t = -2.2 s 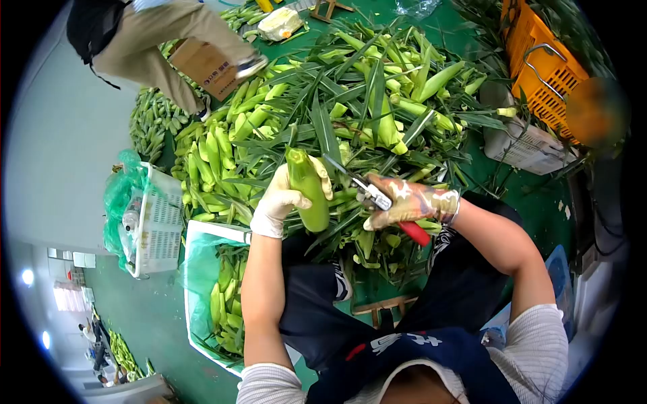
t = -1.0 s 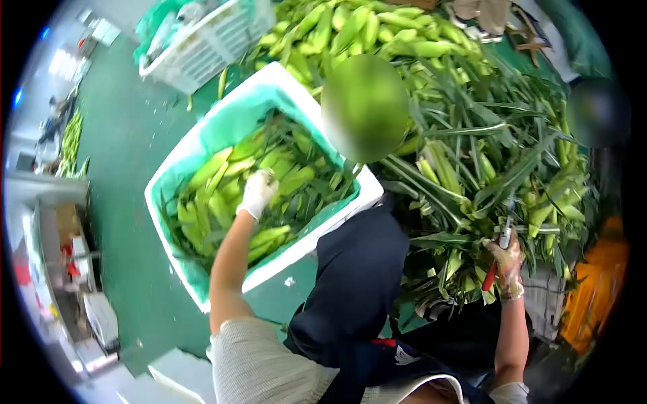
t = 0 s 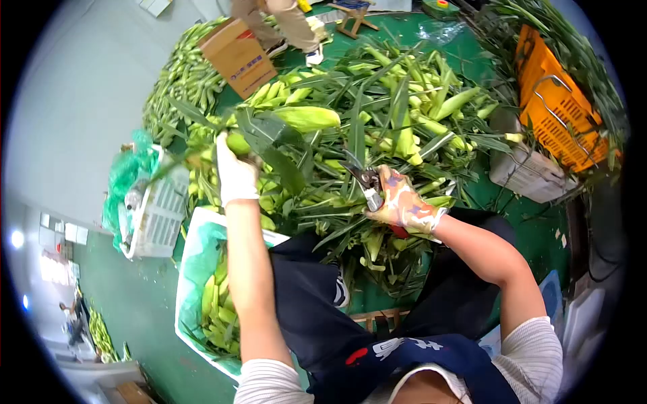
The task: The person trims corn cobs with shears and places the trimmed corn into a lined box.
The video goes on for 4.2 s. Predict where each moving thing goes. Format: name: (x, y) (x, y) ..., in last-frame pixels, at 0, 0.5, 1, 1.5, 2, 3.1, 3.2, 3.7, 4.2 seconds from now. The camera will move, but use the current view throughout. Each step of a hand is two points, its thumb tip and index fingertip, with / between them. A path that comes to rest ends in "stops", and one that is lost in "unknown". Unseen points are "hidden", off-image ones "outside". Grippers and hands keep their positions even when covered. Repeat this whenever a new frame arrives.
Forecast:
red-handled pruning shears: (372, 194) (371, 165) (413, 164) (371, 143) (419, 107) (381, 183) (386, 188) (386, 200) (413, 168)
green ear of corn: (253, 136) (313, 146) (275, 141) (343, 149) (264, 154) (345, 167) (351, 168) (338, 184) (258, 128)
left hand: (221, 130)/(235, 128) (284, 142)/(292, 148) (251, 122)/(254, 133) (334, 125)/(328, 129) (218, 134)/(228, 131) (343, 185)/(338, 165) (345, 189)/(340, 166) (348, 185)/(351, 162) (227, 121)/(238, 111)
right hand: (368, 209)/(378, 178) (359, 173)/(383, 142) (405, 150)/(400, 156) (368, 156)/(384, 142) (417, 107)/(441, 100) (373, 203)/(381, 173) (376, 206)/(381, 183) (380, 224)/(379, 201) (398, 181)/(399, 182)

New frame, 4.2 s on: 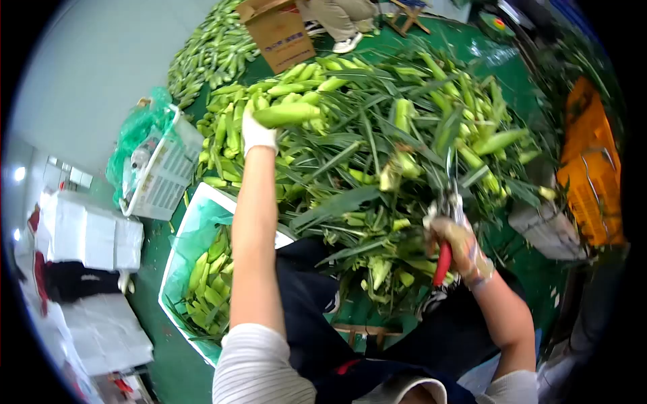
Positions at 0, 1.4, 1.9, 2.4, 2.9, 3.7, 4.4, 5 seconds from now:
red-handled pruning shears: (449, 214) hidden (410, 200) (420, 204) (414, 210) (388, 222) (440, 176) (426, 212)
green ear of corn: hidden (137, 302) (259, 134) (369, 154) (373, 175) (388, 160) (337, 152) (384, 176)
left hand: (250, 101)/(265, 92) (142, 304)/(131, 299) (254, 167)/(230, 129) (363, 185)/(359, 146) (359, 202)/(364, 165) (364, 126)/(390, 140) (356, 157)/(342, 138) (372, 207)/(379, 175)
right hand: (429, 225)/(429, 223) (405, 219)/(412, 193) (396, 212)/(412, 172) (406, 221)/(432, 178) (411, 216)/(429, 203) (390, 234)/(397, 208) (439, 189)/(460, 171) (411, 230)/(415, 209)

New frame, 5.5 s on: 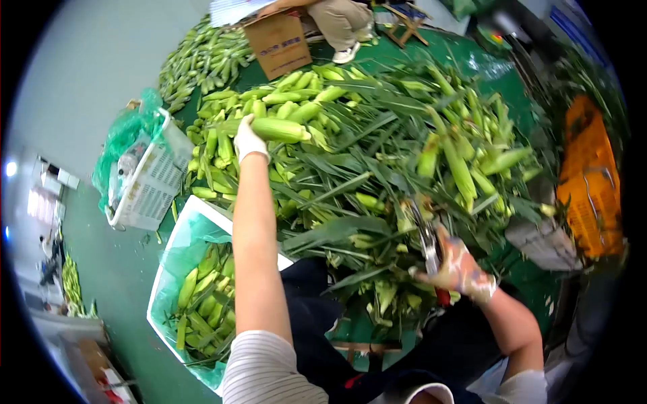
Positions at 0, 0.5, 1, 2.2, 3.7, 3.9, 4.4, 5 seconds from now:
red-handled pruning shears: (430, 252) (431, 252) (457, 184) (476, 228) (462, 228) (474, 207) (459, 227) (449, 253)
green ear of corn: hidden (187, 319) (190, 329) (470, 208) (501, 249) (456, 221) (458, 231) (473, 268)
left hand: (250, 113)/(251, 120) (251, 54)/(255, 54) (178, 312)/(178, 312) (355, 202)/(381, 198) (431, 186)/(433, 185) (406, 197)/(396, 174) (397, 231)/(400, 198) (369, 186)/(413, 198)
right hand: (413, 274)/(434, 226) (415, 264)/(425, 230) (453, 185)/(459, 179) (464, 248)/(476, 190) (444, 251)/(451, 226) (468, 224)/(482, 206) (446, 248)/(454, 240) (433, 281)/(435, 265)

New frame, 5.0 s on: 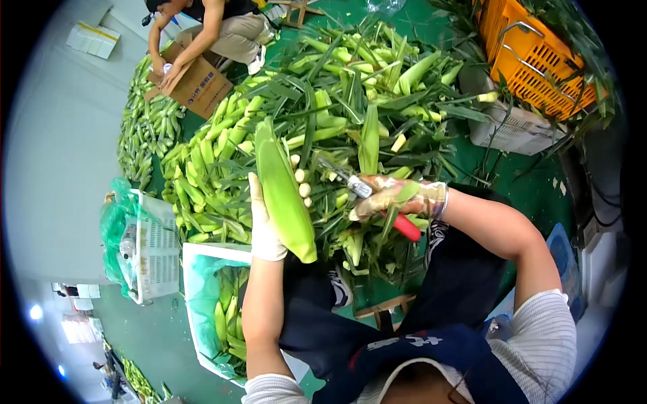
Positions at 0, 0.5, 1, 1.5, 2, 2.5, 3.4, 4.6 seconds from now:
red-handled pruning shears: (360, 188) (348, 146) (360, 189) (379, 163) (374, 175) (323, 176) (367, 132) (349, 114)
green ear of corn: (284, 194) (308, 203) (219, 153) hidden hidden hidden hidden hidden
green ear of corn: hidden hidden hidden (221, 344) (223, 339) (187, 181) (325, 146) (235, 202)
left hand: (252, 171)/(296, 160) (288, 176)/(329, 184) (193, 149)/(200, 139) (195, 283)/(198, 282) (242, 342)/(227, 346) (227, 176)/(228, 146) (313, 163)/(329, 131) (189, 169)/(208, 191)
right hand: (354, 218)/(355, 204) (343, 161)/(346, 166) (352, 217)/(358, 186) (375, 182)/(374, 168) (365, 184)/(367, 176) (319, 194)/(320, 149) (348, 164)/(352, 134) (348, 127)/(361, 96)

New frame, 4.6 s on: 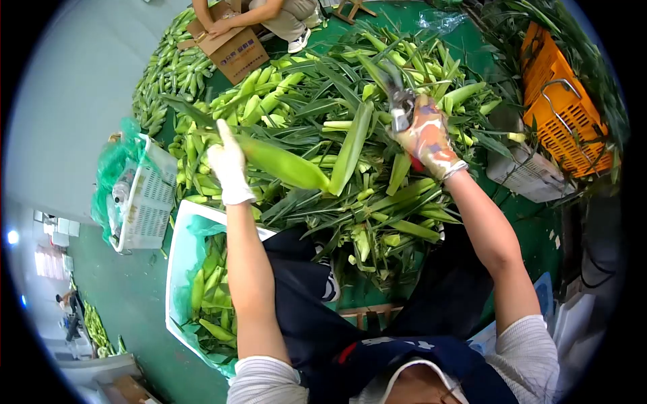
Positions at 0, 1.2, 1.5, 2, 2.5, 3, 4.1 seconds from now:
red-handled pruning shears: (400, 113) (446, 93) (464, 71) (341, 135) (357, 160) (379, 110) (396, 148)
green ear of corn: (278, 163) (249, 156) (215, 142) (288, 150) (333, 140) (292, 161) (337, 170)
loose corn husk leaf: hidden (351, 128) (347, 95) hidden hidden hidden hidden
left hand: (223, 120)/(234, 149) (191, 143)/(211, 134) (167, 161)/(176, 149) (230, 113)/(258, 115) (282, 106)/(303, 113) (227, 118)/(253, 122) (334, 184)/(336, 154)
right hand: (396, 125)/(416, 100) (421, 90)/(431, 91) (431, 64)/(445, 67) (342, 142)/(351, 106) (342, 176)/(347, 139) (363, 124)/(385, 100) (377, 172)/(386, 164)

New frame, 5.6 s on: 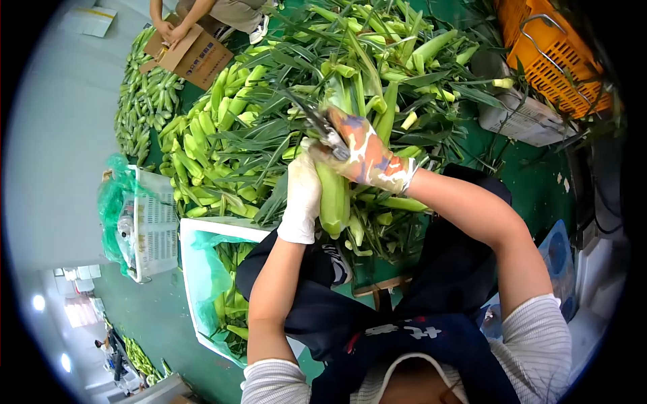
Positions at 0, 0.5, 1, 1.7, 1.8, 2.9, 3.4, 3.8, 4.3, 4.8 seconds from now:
red-handled pruning shears: (333, 141) (361, 127) (348, 195) (344, 160) (341, 157) (326, 175) (356, 170) (353, 171) (296, 218) (349, 146)
green ear of corn: (333, 192) (330, 184) (310, 191) (307, 151) (308, 151) (207, 164) hidden hidden hidden hidden
green ear of corn: hidden hidden hidden hidden hidden (233, 333) (233, 333) (246, 331) (181, 255) (285, 129)
left hand: (302, 143)/(328, 139) (326, 152)/(334, 140) (223, 122)/(240, 126) (229, 124)/(256, 120) (255, 121)/(272, 115) (172, 169)/(179, 164) (204, 277)/(210, 277) (254, 334)/(254, 336) (202, 251)/(179, 242) (294, 152)/(277, 123)
right hand: (312, 148)/(328, 128) (341, 143)/(350, 131) (332, 227)/(336, 176) (323, 190)/(332, 143) (321, 187)/(331, 144) (319, 199)/(322, 161) (353, 188)/(344, 150) (346, 186)/(341, 148) (300, 230)/(285, 194) (348, 169)/(348, 126)

